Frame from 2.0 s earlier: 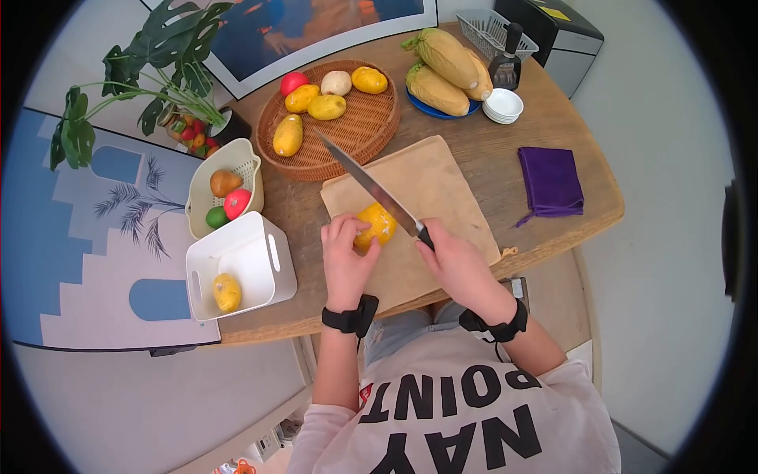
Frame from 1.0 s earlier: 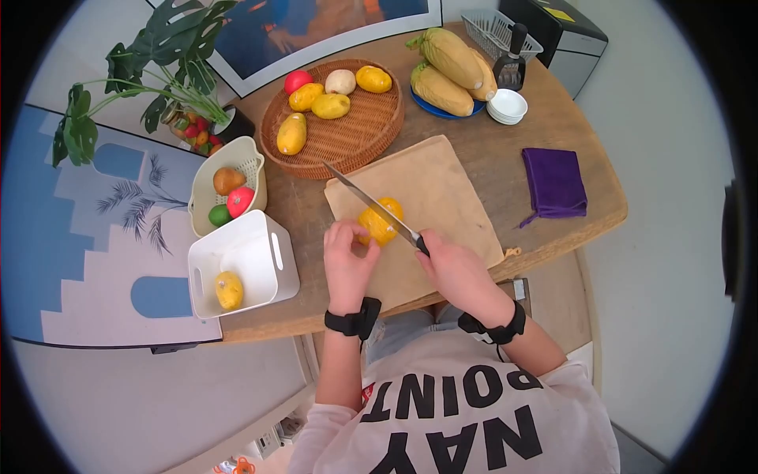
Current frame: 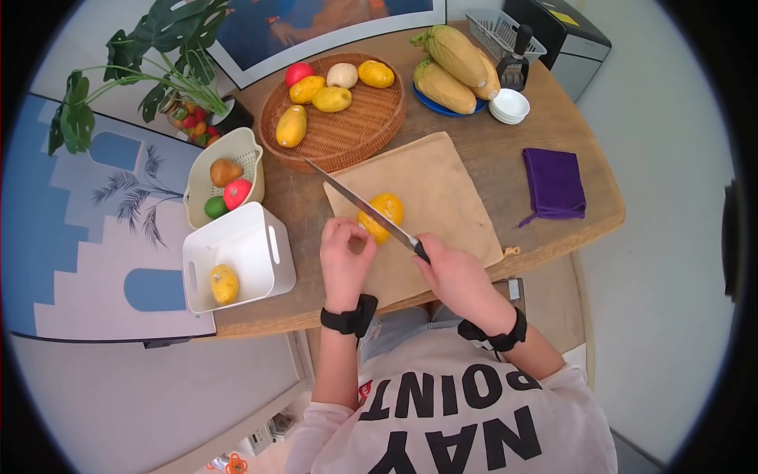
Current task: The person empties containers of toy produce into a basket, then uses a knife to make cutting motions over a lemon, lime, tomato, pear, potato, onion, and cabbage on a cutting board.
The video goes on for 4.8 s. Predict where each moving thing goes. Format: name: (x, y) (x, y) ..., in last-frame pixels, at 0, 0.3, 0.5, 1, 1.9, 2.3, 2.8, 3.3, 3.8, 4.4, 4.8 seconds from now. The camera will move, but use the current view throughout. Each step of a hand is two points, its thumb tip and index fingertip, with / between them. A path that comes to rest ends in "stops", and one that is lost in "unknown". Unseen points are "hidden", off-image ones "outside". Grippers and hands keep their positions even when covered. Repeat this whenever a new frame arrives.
kitchen knife with black handle: (371, 212) (371, 219) (380, 216) (405, 187) (391, 191) (387, 192) (382, 196) (381, 192) (380, 197) (391, 187) (407, 167)
left hand: (368, 240)/(362, 237) (367, 239)/(360, 236) (369, 237)/(352, 222) (381, 230)/(376, 211) unknown
right hand: (418, 263)/(426, 251) (415, 265)/(421, 252) (421, 260)/(430, 248) (440, 241)/(448, 228) (426, 239)/(436, 231) (422, 239)/(432, 231) (420, 246)/(431, 239) (421, 246)/(430, 236) (419, 248)/(429, 242) (426, 236)/(434, 228) (430, 226)/(438, 220)

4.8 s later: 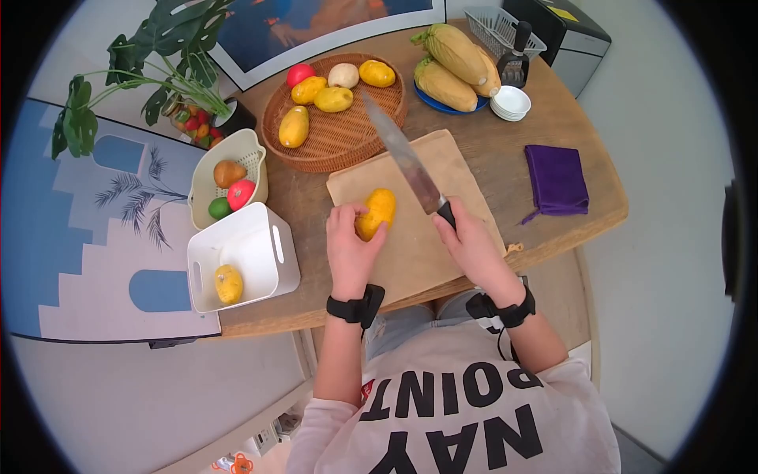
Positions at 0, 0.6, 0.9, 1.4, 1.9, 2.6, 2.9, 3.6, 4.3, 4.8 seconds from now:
kitchen knife with black handle: (409, 165) (396, 196) (392, 190) (394, 202) (389, 206) (384, 201) (378, 207) (371, 212) (364, 216) (365, 219)
left hand: (381, 227)/(363, 214) (385, 224)/(381, 210) (380, 217)/(373, 206) (389, 225)/(376, 212) (389, 223)/(389, 214) (387, 232)/(383, 225) (384, 234)/(383, 228) (381, 234)/(378, 233) (376, 236)/(374, 234) (374, 240)/(372, 239)
right hand: (433, 224)/(441, 217) (428, 245)/(439, 234) (424, 242)/(434, 234) (430, 247)/(439, 236) (442, 250)/(441, 239) (436, 247)/(438, 241) (433, 252)/(435, 246) (429, 256)/(429, 247) (428, 260)/(428, 251) (428, 262)/(428, 253)

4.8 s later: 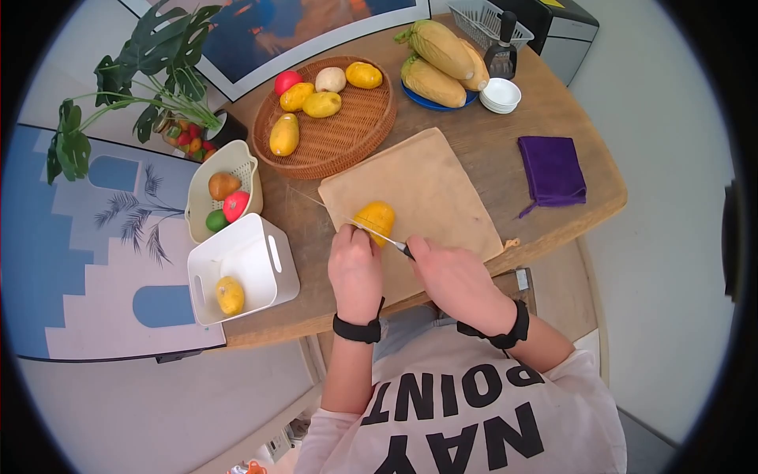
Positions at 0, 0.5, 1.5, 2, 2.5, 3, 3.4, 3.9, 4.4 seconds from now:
kitchen knife with black handle: (356, 224) (414, 192) (401, 204) (400, 202) (400, 208) (392, 208) (411, 192) stops
small yellow mango: (374, 223) (378, 226) (390, 217) (391, 220) (393, 224) (390, 225) (321, 235) (248, 280) (251, 279)
left hand: (369, 245)/(366, 243) (362, 247)/(387, 213) (396, 222)/(388, 208) (399, 229)/(387, 211) (399, 243)/(394, 225) (395, 245)/(390, 226) (337, 251)/(314, 232) (241, 262)/(217, 251) (300, 141)/(282, 108)
right hand: (423, 263)/(422, 255) (453, 232)/(457, 228) (438, 245)/(445, 238) (440, 252)/(448, 243) (439, 251)/(447, 242) (437, 252)/(444, 245) (450, 234)/(457, 225) stops

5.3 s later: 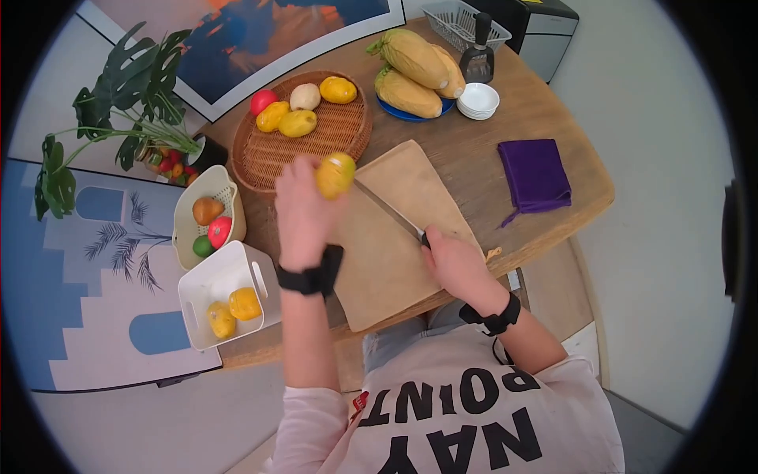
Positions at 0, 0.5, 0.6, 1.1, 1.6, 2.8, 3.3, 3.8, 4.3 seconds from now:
kitchen knife with black handle: (392, 211) (389, 211) (389, 207) (379, 205) (376, 221) (364, 203) (358, 201) (359, 226) (361, 228)
speckled yellow mango: (333, 175) (374, 234) (374, 234) (372, 235) (370, 238) (365, 238) (363, 246) stops
left hand: (337, 196)/(317, 167) (376, 256)/(363, 222) (377, 253)/(364, 223) (375, 239)/(370, 231) (374, 242)/(364, 234) (370, 251)/(355, 227) (365, 256)/(344, 244) (369, 259)/(348, 247) (373, 265)/(361, 254)
right hand: (428, 250)/(434, 244) (424, 251)/(433, 242) (427, 254)/(436, 243) (424, 260)/(434, 252) (419, 269)/(428, 262) (411, 252)/(420, 240) (407, 256)/(416, 248) (407, 267)/(416, 256) (411, 266)/(419, 256)

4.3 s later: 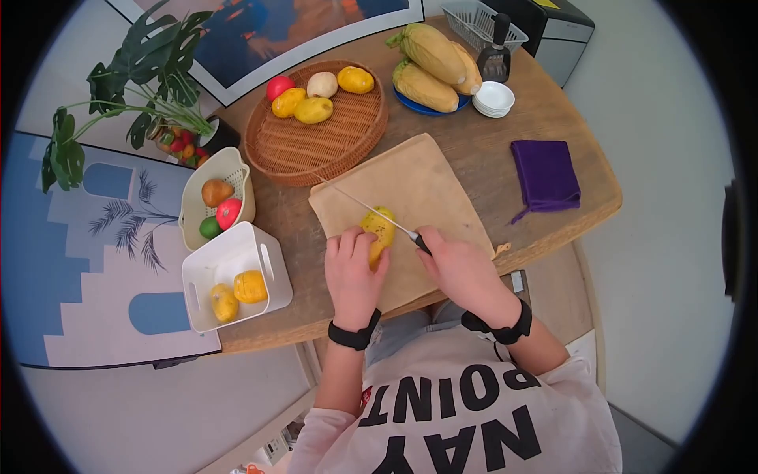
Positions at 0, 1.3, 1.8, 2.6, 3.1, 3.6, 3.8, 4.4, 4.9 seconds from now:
kitchen knife with black handle: (375, 213) (356, 210) (363, 219) (350, 217) (369, 224) (408, 204) (407, 204) (395, 188) (392, 195)
speckled yellow mango: (377, 235) (376, 233) (376, 231) (373, 234) (372, 232) (374, 231) (386, 227) (382, 219) (383, 217)
left hand: (384, 252)/(373, 240) (378, 254)/(369, 244) (370, 255)/(366, 250) (365, 259)/(359, 257) (359, 258)/(358, 248) (360, 253)/(355, 211) (390, 247)/(383, 212) (390, 228)/(381, 211) (388, 230)/(380, 212)
right hand: (424, 254)/(432, 245) (414, 255)/(420, 240) (413, 259)/(422, 250) (405, 263)/(415, 253) (413, 261)/(424, 251) (443, 247)/(454, 243) (442, 247)/(453, 240) (432, 243)/(442, 236) (427, 245)/(440, 241)

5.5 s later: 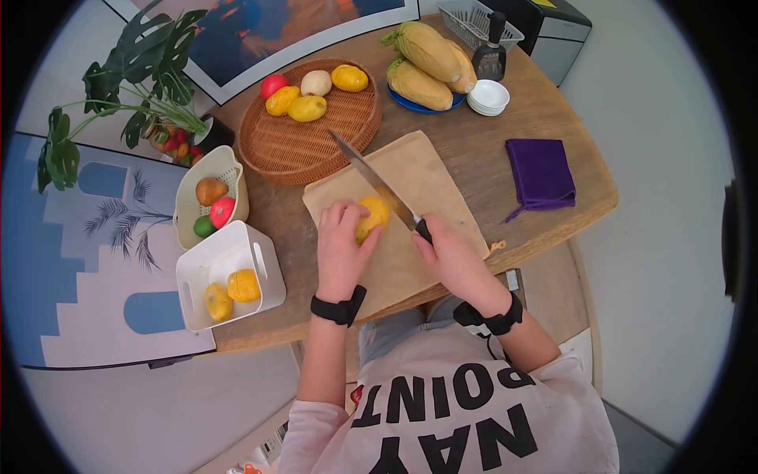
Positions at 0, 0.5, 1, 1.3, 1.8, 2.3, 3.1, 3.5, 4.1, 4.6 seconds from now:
kitchen knife with black handle: (381, 187) (373, 196) (370, 180) (371, 181) (364, 200) (350, 210) (341, 218) (339, 225) stops
left hand: (375, 230)/(364, 216) (371, 242)/(360, 225) (370, 242)/(355, 228) (366, 243)/(351, 226) (364, 247)/(350, 231) (363, 248)/(346, 237) (361, 258)/(343, 243) (359, 261)/(340, 248) stops
right hand: (416, 238)/(428, 232) (413, 243)/(425, 238) (410, 240)/(422, 233) (410, 244)/(421, 233) (407, 247)/(416, 238) (399, 257)/(409, 246) (395, 262)/(406, 252) (394, 269)/(404, 258) stops

